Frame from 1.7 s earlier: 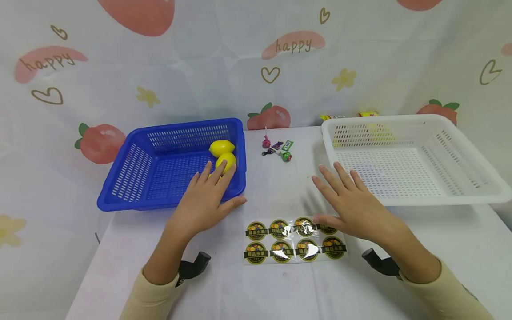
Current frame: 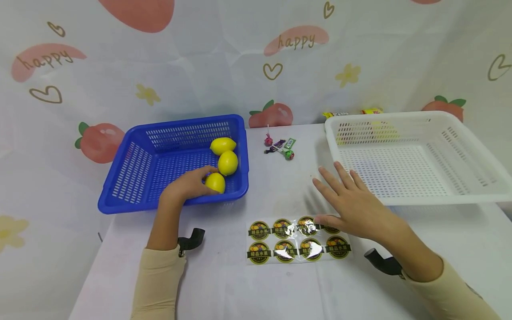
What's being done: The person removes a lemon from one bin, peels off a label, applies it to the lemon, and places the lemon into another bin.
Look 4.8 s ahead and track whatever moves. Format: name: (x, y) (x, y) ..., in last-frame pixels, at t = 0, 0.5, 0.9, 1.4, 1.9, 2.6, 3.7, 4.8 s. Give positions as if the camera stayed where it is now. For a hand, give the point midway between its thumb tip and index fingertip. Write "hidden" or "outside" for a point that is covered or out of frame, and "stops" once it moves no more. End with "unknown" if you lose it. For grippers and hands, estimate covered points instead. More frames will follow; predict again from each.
yellow lemon: (215, 183) (209, 180) (208, 170) (206, 164) (210, 164) (220, 160) (281, 190) (282, 187)
left hand: (216, 182) (213, 182) (213, 171) (209, 163) (213, 163) (223, 156) (288, 186) (283, 185)

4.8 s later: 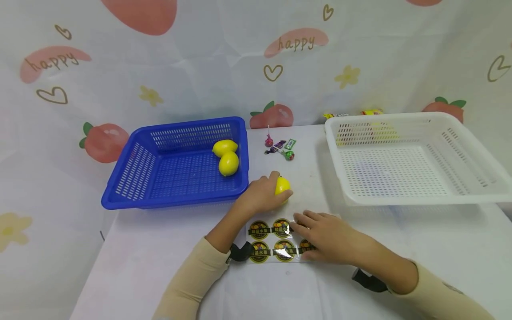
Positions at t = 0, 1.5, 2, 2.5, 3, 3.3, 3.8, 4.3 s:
left hand: (282, 185) (284, 189) (287, 187) (285, 187) (284, 187) (283, 188) (270, 202) (259, 238)

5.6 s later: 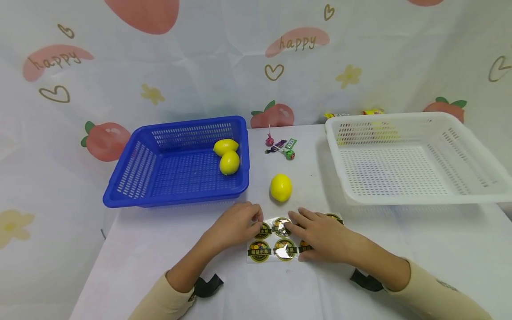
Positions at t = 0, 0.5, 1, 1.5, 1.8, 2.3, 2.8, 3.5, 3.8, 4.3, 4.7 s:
round black and gold sticker: (262, 229) (271, 216) (278, 199) (279, 185) stops
left hand: (257, 225) (265, 214) (274, 195) (275, 180) (277, 177) (279, 178) (281, 179) (282, 178) (280, 177) (275, 180) (273, 181)
right hand: (291, 242) (291, 238) (293, 202) (284, 189) (278, 188) stops

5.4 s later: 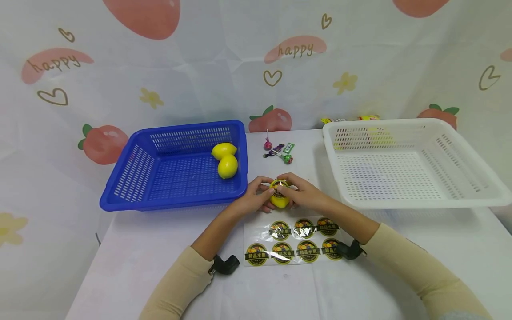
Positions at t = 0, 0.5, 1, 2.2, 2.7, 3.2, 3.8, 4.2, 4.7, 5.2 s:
yellow lemon: (280, 195) (280, 195) (280, 195) (280, 195) (279, 193) (279, 194) (278, 191) (283, 185) (321, 145) (346, 141)
round black and gold sticker: (279, 188) (279, 190) (279, 190) (279, 189) (279, 190) (279, 192) (279, 190) (285, 184) (323, 144) (346, 136)
left hand: (271, 186) (272, 187) (271, 188) (270, 193) (267, 196) (269, 196) (249, 180) stops
right hand: (275, 184) (278, 186) (280, 185) (280, 193) (274, 195) (274, 197) (273, 194) (279, 186) (317, 147) (341, 141)

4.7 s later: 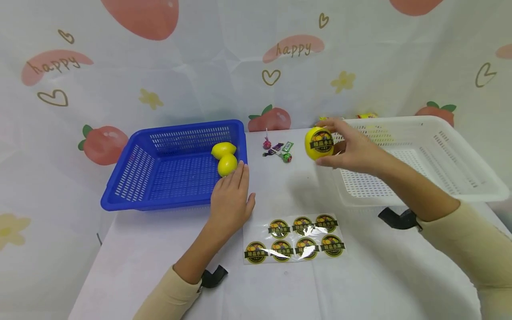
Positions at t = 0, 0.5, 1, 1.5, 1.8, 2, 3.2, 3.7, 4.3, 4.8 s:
yellow lemon: (319, 144) (344, 139) (340, 149) stops
yellow lemon: (227, 165) (227, 165) (227, 165) (227, 165) (227, 165) (227, 165) (227, 165) (230, 166) (229, 169) (231, 178)
round black and gold sticker: (322, 142) (344, 135) (339, 145) (337, 148) stops
left hand: (248, 180) (248, 181) (248, 181) (248, 181) (248, 181) (248, 182) (249, 182) (227, 163) (227, 170) (230, 176)
right hand: (316, 146) (340, 139) (338, 151) (336, 154) (336, 154) (335, 155) (335, 181) (328, 194) stops

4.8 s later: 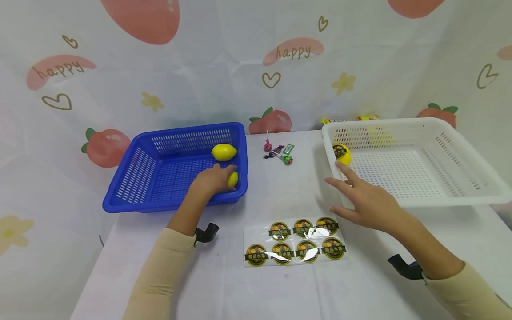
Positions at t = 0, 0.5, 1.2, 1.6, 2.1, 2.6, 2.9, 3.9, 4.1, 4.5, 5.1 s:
yellow lemon: (232, 180) (232, 180) (228, 171) (227, 171) (229, 168) (245, 167) (269, 176) (288, 195) stops
left hand: (231, 178) (232, 181) (231, 168) (231, 169) (231, 166) (251, 165) (276, 176) (290, 195) (289, 194) (288, 196) (274, 224)

